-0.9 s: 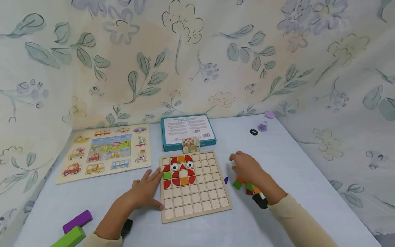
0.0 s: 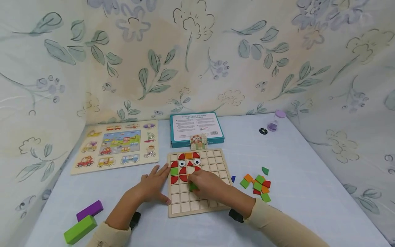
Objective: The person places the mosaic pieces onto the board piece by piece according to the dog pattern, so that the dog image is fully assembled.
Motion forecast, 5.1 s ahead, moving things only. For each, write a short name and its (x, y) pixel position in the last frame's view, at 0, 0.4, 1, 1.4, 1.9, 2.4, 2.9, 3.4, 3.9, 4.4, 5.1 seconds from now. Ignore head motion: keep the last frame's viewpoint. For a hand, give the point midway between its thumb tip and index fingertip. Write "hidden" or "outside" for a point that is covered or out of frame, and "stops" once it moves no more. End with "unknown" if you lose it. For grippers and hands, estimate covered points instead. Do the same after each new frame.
green square tile: (244, 183) (244, 183) (244, 183) (244, 183) (244, 183) (244, 183) (244, 183) (207, 198) (195, 207) stops
orange square tile: (249, 178) (249, 178) (249, 178) (249, 178) (249, 178) (249, 178) (249, 178) (249, 178) (249, 178) (247, 178) (202, 185)
right hand: (191, 189) (190, 190) (192, 200) stops

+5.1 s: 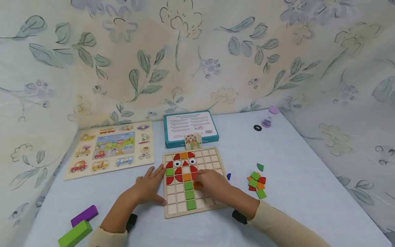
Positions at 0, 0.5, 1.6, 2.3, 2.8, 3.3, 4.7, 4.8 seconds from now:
orange square tile: hidden hidden (218, 178) (198, 193) stops
orange square tile: (260, 186) (260, 186) (260, 186) (260, 186) (260, 186) (247, 179) (205, 183) (205, 183)
right hand: (195, 188) (247, 175) (220, 179) (203, 195) (260, 190) (245, 184) (253, 174) (251, 174)

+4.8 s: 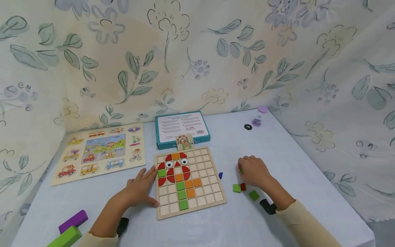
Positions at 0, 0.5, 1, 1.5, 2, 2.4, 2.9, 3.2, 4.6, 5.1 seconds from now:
orange square tile: hidden hidden hidden (243, 168) (212, 177) (199, 190) stops
dark green quarter-circle tile: (250, 164) (250, 164) (250, 164) (250, 164) (250, 164) (250, 164) (248, 164) (247, 164) (205, 181) (205, 181)
right hand: (242, 172) (238, 168) (242, 174) (241, 171) (214, 177) (200, 191) (248, 166) (248, 167) (213, 179) (235, 177)

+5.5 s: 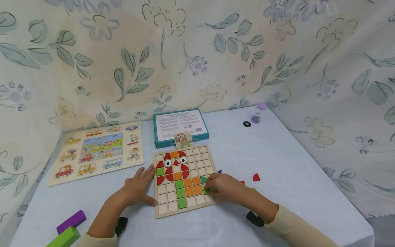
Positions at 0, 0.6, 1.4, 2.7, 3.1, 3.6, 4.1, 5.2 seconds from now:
green square tile: (235, 186) (236, 185) (208, 197) stops
red quarter-circle tile: (243, 183) (243, 183) (243, 183) (190, 158) stops
green square tile: (253, 193) (253, 193) (253, 193) hidden hidden hidden hidden (192, 165)
right hand: (208, 193) (235, 189) (209, 201) (194, 158) (190, 159) (190, 159) unknown

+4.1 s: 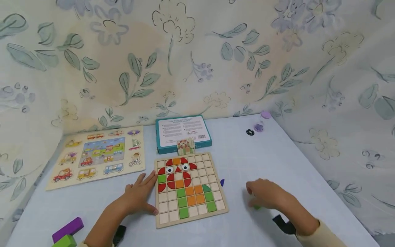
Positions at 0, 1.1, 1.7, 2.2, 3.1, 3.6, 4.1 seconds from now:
red quarter-circle tile: hidden hidden (257, 187) (232, 178) (195, 180) stops

